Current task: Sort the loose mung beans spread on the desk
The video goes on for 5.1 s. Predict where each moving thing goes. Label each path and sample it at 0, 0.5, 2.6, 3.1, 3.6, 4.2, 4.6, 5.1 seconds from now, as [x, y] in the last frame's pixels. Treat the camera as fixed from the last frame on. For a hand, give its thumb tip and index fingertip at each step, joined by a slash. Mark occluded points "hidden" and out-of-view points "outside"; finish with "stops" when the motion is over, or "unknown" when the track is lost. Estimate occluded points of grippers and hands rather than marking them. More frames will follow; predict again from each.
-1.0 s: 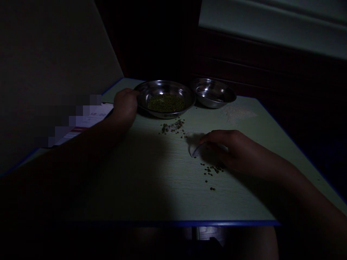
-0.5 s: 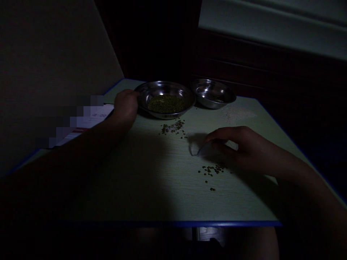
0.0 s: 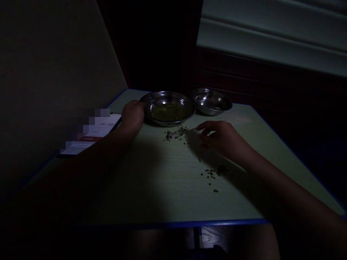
small clear plastic scraper: [190, 133] [190, 136] [207, 127] [188, 136] stops
right hand: [200, 137]/[190, 133] [198, 141]/[188, 139] [217, 131]/[205, 127] [204, 144]/[188, 138] [204, 146]/[188, 138] [200, 146]/[183, 138] [200, 149]/[185, 139] [202, 150]/[187, 141]

